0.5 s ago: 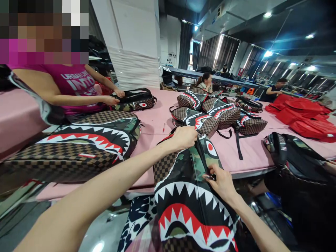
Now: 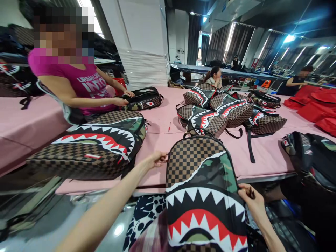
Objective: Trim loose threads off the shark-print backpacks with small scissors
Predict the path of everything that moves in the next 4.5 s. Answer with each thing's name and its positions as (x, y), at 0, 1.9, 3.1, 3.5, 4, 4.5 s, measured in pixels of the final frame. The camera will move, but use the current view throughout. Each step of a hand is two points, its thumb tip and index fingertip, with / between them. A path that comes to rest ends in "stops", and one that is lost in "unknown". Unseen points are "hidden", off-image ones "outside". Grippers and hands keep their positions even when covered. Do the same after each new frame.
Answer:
checkered and camouflage shark-print backpack: (204, 200) (165, 170) (160, 208) (156, 224) (154, 219) (150, 229)
small black thread scissors: (250, 193) (229, 226) outside outside outside (158, 245)
left hand: (172, 147)/(167, 152) (185, 178)/(177, 183) (154, 239)/(161, 232) (146, 250)/outside outside (131, 244)/(134, 239)
right hand: (236, 192)/(236, 188) (212, 210)/(202, 209) outside (168, 251)/outside outside (154, 233)/(155, 228)

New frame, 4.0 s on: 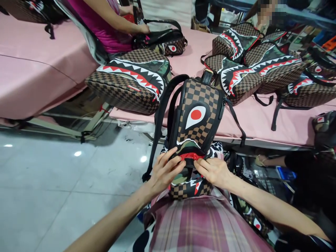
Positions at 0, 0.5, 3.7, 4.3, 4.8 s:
checkered and camouflage shark-print backpack: (193, 140) (192, 144) (218, 88) (228, 63) (232, 75)
small black thread scissors: (204, 158) (198, 153) (272, 93) (282, 86) (293, 78)
left hand: (177, 165)/(185, 164) (181, 147)/(183, 145) (199, 94)/(205, 88) (220, 18)/(210, 50) (228, 37)/(216, 59)
right hand: (200, 167)/(195, 162) (196, 146)/(195, 145) (268, 82)/(258, 84) (251, 81)/(251, 56) (274, 82)/(289, 67)

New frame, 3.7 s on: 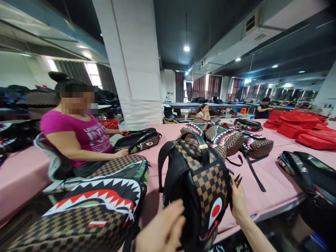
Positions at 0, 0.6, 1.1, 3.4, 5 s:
checkered and camouflage shark-print backpack: (197, 189) (198, 189) (204, 194) (214, 181) (226, 200)
small black thread scissors: (237, 181) (240, 181) (242, 180) (260, 182) (261, 166)
left hand: (182, 224)/(186, 213) (183, 169)/(181, 176) (191, 174)/(187, 178) (196, 147)/(195, 150) (194, 199)/(191, 198)
right hand: (230, 175)/(224, 173) (219, 191)/(211, 183) (234, 187)/(235, 172) (246, 177)/(242, 165) (249, 162)/(255, 169)

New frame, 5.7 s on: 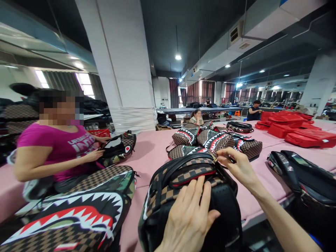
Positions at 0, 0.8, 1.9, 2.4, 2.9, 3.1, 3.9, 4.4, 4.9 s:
checkered and camouflage shark-print backpack: (192, 206) (191, 215) (197, 220) (189, 226) (178, 250) outside (202, 241) (201, 216) (206, 218)
small black thread scissors: (229, 158) hidden hidden (206, 157) (200, 169) (206, 173) (236, 185) (253, 192) (248, 192)
left hand: (214, 207)/(209, 182) (225, 241)/(206, 181) (142, 188)/(148, 186) (151, 205)/(156, 189) (142, 214)/(153, 201) (166, 232)/(167, 227) (187, 184)/(187, 192) (176, 162)/(177, 167) (193, 200)/(203, 210)
right hand: (214, 156)/(215, 157) (192, 168)/(186, 167) (188, 161)/(195, 167) (196, 169)/(201, 180) (189, 182)/(200, 193) (196, 190)/(202, 195) outside (235, 190)/(240, 198) (234, 189)/(236, 196)

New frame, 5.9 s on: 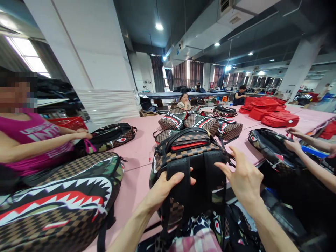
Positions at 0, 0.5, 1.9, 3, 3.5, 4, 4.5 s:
checkered and camouflage shark-print backpack: (190, 181) (187, 180) (193, 183) (163, 219) stops
small black thread scissors: (231, 162) (196, 164) (228, 174) (205, 179) (196, 177) stops
left hand: (184, 171)/(189, 170) (185, 171)/(190, 168) (189, 177)/(189, 176) (139, 222)/(145, 230) (134, 232)/(140, 240) (135, 235)/(144, 241) (135, 234)/(143, 241)
right hand: (217, 161)/(226, 149) (199, 165)/(198, 160) (217, 173)/(215, 173) (203, 182)/(200, 176) (195, 178)/(192, 177) stops

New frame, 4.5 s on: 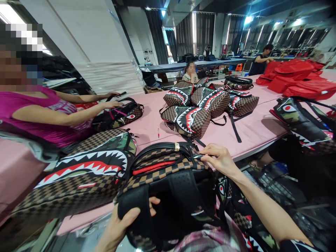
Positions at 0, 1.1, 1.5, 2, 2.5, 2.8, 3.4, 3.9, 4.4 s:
checkered and camouflage shark-print backpack: (165, 195) (178, 182) (176, 187) (173, 188) (174, 187) (177, 187) (174, 163) (176, 165) (179, 170)
small black thread scissors: (202, 155) (200, 157) (197, 158) (213, 182) (207, 175) (201, 156) (206, 149) (209, 144) (211, 143)
right hand: (201, 158)/(198, 155) (193, 158)/(196, 161) (190, 160)/(194, 161) (205, 189)/(205, 187) (200, 181)/(202, 182) (193, 161)/(194, 161) (199, 145)/(200, 145) (204, 145)/(204, 150) (205, 144)/(207, 148)

